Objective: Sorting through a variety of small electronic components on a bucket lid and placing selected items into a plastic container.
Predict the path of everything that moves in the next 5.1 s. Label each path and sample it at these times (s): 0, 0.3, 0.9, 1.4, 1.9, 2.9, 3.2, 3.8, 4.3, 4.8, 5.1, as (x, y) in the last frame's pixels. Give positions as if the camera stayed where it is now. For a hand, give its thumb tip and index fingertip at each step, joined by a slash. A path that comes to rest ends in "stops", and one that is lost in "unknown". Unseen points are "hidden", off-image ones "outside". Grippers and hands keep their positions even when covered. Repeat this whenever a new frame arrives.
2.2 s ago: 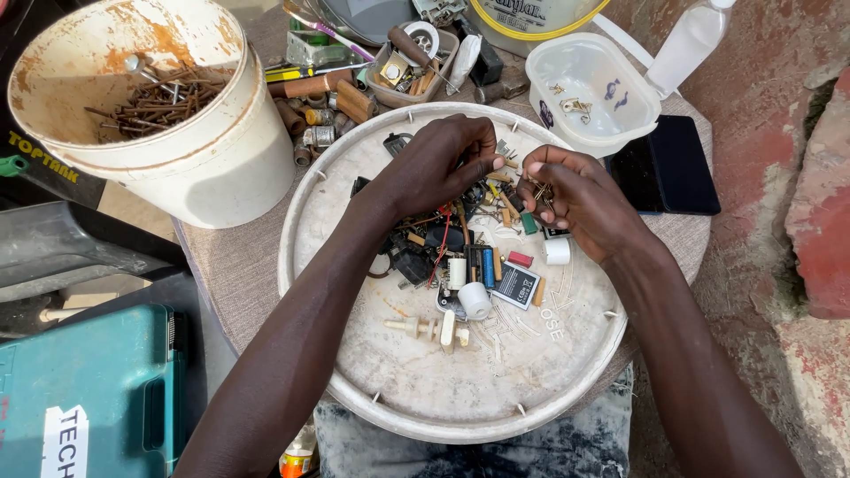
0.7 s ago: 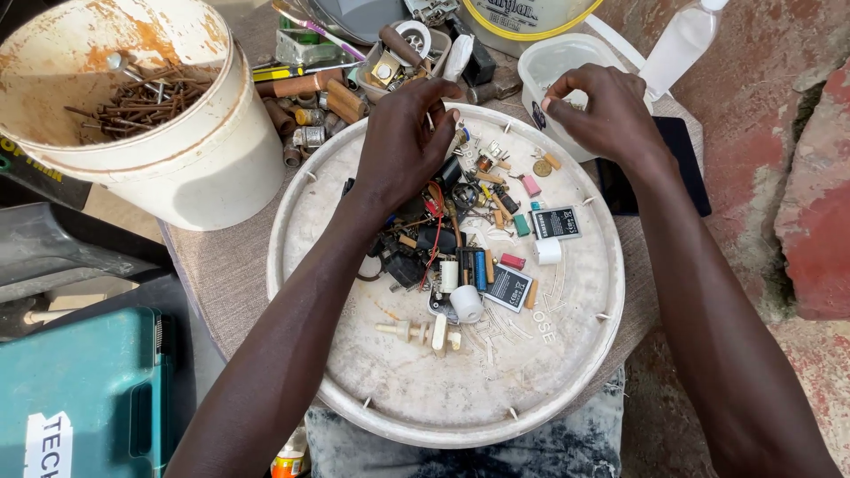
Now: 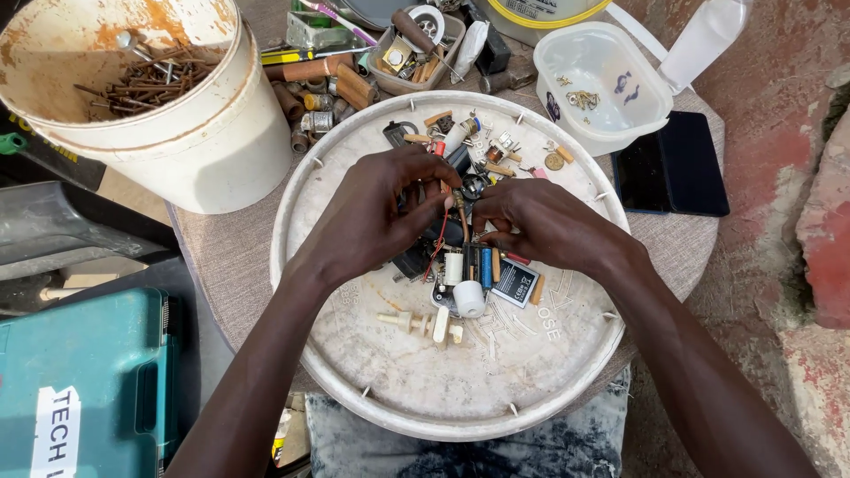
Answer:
bunch of small brass screws: hidden (528, 184) hidden hidden (520, 210) (497, 246) (490, 258) (491, 240) (482, 232) (510, 237) (552, 241)
red wires with orange switch: (442, 223) (440, 216) (446, 205) (463, 211) stops
white Philips starter: (453, 268) (453, 268) (486, 266) (474, 265) (460, 264) stops
black oval plastic casing: (445, 232) (445, 232) (465, 233) (468, 227) stops
left hand: (450, 197)/(461, 188) (425, 256)/(431, 245) (405, 230)/(419, 236) (412, 242)/(424, 244) (413, 237)/(417, 237) (429, 220)/(437, 215) (433, 219)/(442, 217) (475, 235)/(487, 228) (472, 230)/(483, 229) (509, 226)/(528, 175) (486, 261)/(491, 223)
right hand: (483, 241)/(491, 242) (528, 200)/(522, 183) (484, 242)/(471, 243) (459, 249)/(435, 237) (528, 201)/(516, 197) (477, 287)/(456, 264) (504, 258)/(483, 263) (494, 231)/(484, 254) (488, 212)/(484, 255) (524, 183)/(490, 200) (525, 201)/(533, 235)

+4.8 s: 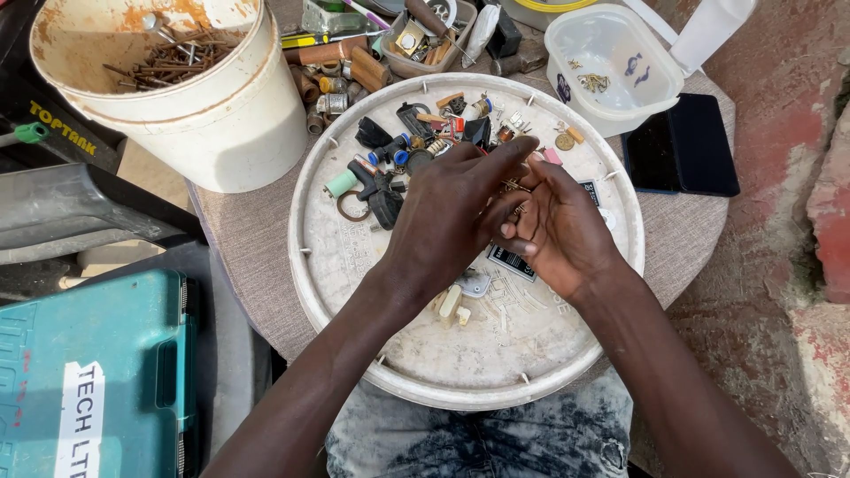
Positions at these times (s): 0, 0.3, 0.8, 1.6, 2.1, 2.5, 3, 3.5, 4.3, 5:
bunch of small brass screws: (518, 210) (559, 210) hidden hidden (477, 164) (557, 197) (537, 214) hidden hidden hidden
black round cap: (420, 162) (420, 162) hidden hidden hidden hidden hidden (412, 159) (436, 174) (459, 187)
left hand: (518, 194)/(536, 141) (494, 233)/(500, 196) (479, 157)/(481, 168) (449, 94)/(465, 86) (428, 157)/(427, 167) (407, 193)/(416, 177) (430, 159)/(440, 154) (386, 169)/(397, 172) (385, 165)/(393, 163) (397, 186)/(397, 179)
right hand: (532, 156)/(499, 174) (533, 171)/(541, 205) (486, 253)/(474, 234) (426, 199)/(427, 193) (482, 153)/(472, 158) (503, 200)/(503, 209) (546, 177)/(507, 202) (421, 138)/(411, 148) (418, 170)/(402, 159) (445, 81)/(470, 131)

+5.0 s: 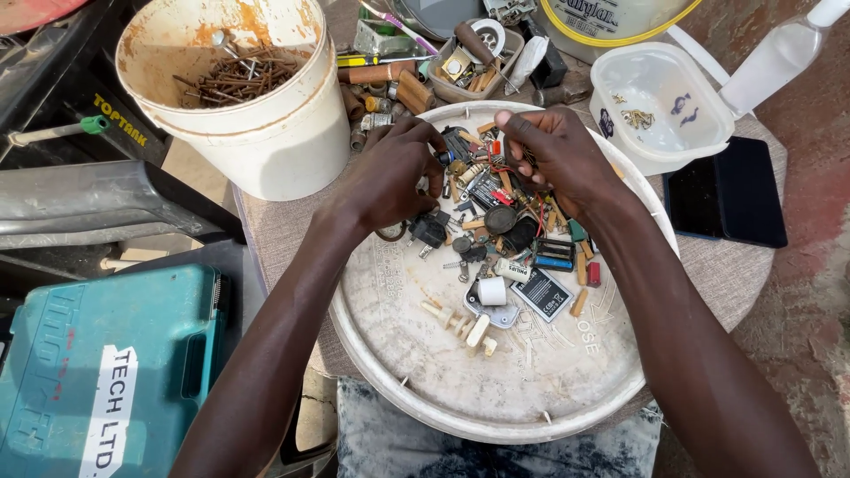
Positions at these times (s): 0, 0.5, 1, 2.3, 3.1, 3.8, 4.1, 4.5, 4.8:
bunch of small brass screws: hidden (526, 151) (542, 142) (522, 162) hidden hidden hidden hidden hidden
left hand: (435, 207)/(436, 201) (513, 136)/(518, 119) (433, 182)/(433, 192) (505, 146)/(498, 135) (470, 168)/(486, 154) (474, 157)/(488, 157) (484, 152)/(490, 152) (504, 124)/(518, 124) (503, 108)/(515, 90)
right hand: (496, 114)/(516, 163) (515, 95)/(469, 117) (520, 102)/(525, 127) (498, 110)/(493, 157) (528, 121)/(516, 125) (519, 145)/(503, 140) (518, 138)/(502, 141) (510, 143)/(500, 148) (516, 118)/(506, 135)

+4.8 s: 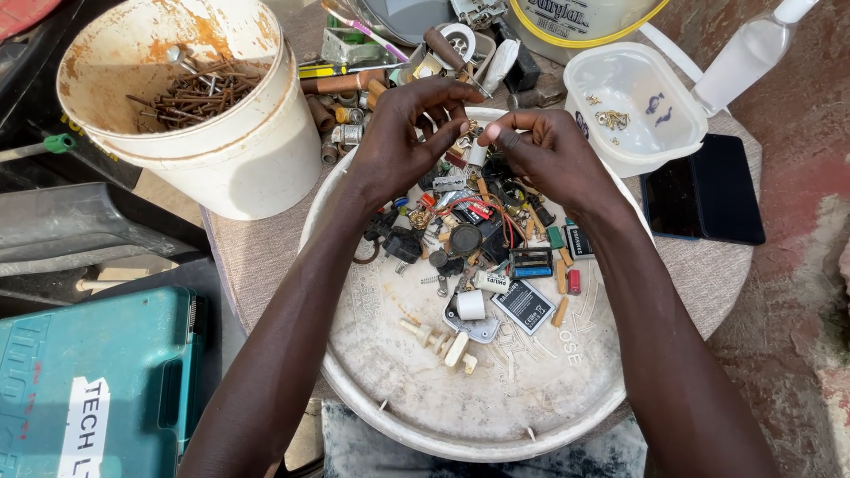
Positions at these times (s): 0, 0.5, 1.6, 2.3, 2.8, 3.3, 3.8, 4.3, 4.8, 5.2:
bunch of small brass screws: hidden (632, 101) (614, 119) stops
red wires with orange switch: (473, 199) (473, 199) (473, 199) (473, 199) (486, 199) (522, 125) (525, 113) (516, 145) outside (345, 69)
left hand: (470, 120)/(481, 101) (482, 140)/(493, 102) (431, 133)/(441, 117) (459, 174)/(460, 172) (465, 146)/(482, 150) (468, 126)/(504, 133) (475, 144)/(493, 101) (481, 152)/(492, 143) (352, 55)/(374, 67) (388, 71)/(390, 69)
right hand: (485, 129)/(477, 146) (654, 48)/(641, 72) (430, 101)/(439, 105) (497, 138)/(499, 146) (503, 209)/(492, 195) (553, 135)/(551, 119) (559, 126)/(559, 116) (527, 166)/(510, 146) outside/(369, 5) (373, 48)/(363, 51)

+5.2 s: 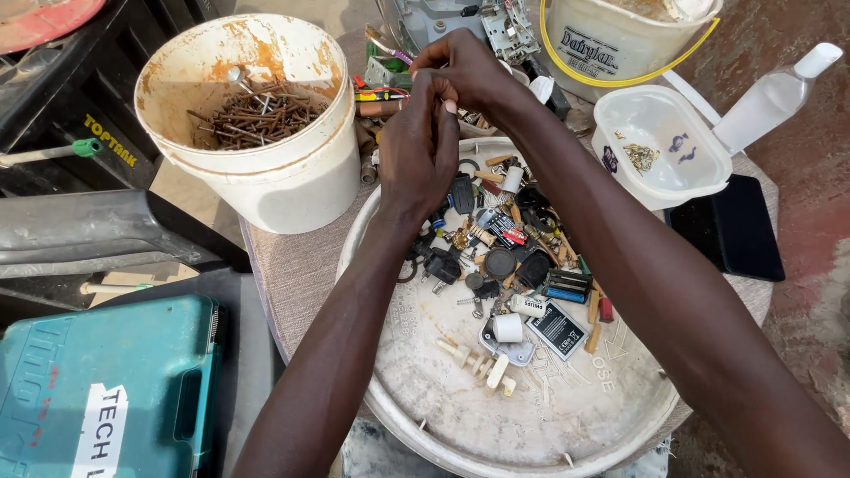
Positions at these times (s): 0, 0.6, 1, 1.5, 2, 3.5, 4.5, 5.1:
black holder with blue battery: (567, 287) (567, 287) (567, 287) (566, 229) (555, 222) (517, 247) stops
left hand: (447, 104)/(450, 103) (504, 206)/(520, 189) (539, 258)/(544, 234) (510, 211)/(512, 190) (516, 242)/(535, 232) (507, 176)/(537, 158) (478, 178)/(520, 149) (449, 141)/(480, 133)
right hand: (419, 79)/(409, 81) (553, 236)/(536, 212) (596, 239)/(583, 199) (577, 223)/(578, 185) (568, 279)/(562, 269) (622, 209)/(616, 204) (549, 189)/(527, 167) (529, 211)/(514, 203)

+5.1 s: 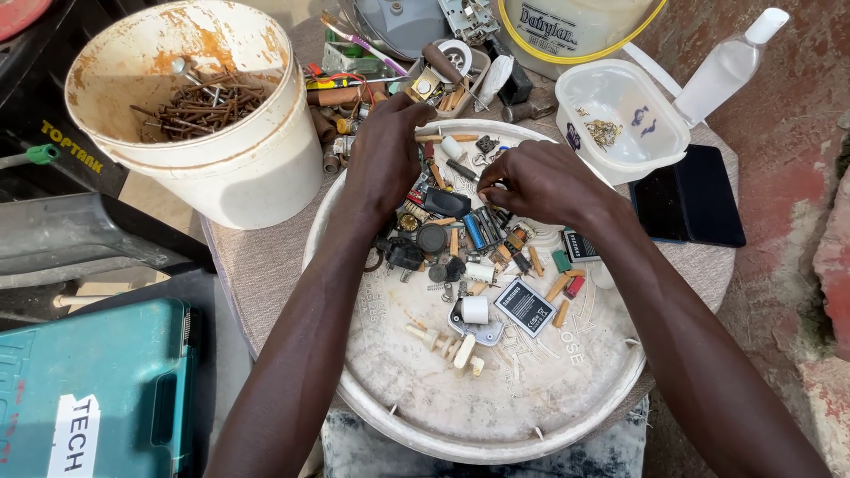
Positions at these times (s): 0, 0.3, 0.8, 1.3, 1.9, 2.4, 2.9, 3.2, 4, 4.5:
black holder with blue battery: (481, 228) (481, 228) (492, 222) (493, 221) (489, 214) (462, 176) (459, 175) (462, 173) (470, 186) (469, 187)
black oval plastic casing: (446, 202) (445, 201) (497, 181) (508, 183) stops
left hand: (407, 126)/(437, 115) (394, 133)/(425, 110) (388, 135)/(404, 115) (421, 137)/(423, 130) (517, 243)/(524, 207) (461, 186)/(487, 179) (454, 186)/(482, 176) (450, 178)/(474, 161) (482, 199)/(499, 166) (483, 188)/(503, 169)
right hand: (491, 193)/(477, 186) (444, 222)/(454, 191) (492, 197)/(516, 191) (537, 251)/(542, 221) (567, 259)/(549, 239) (508, 264)/(492, 244) (494, 289)/(479, 268) (570, 229)/(549, 208) (565, 245)/(559, 218) (563, 275)/(552, 276)

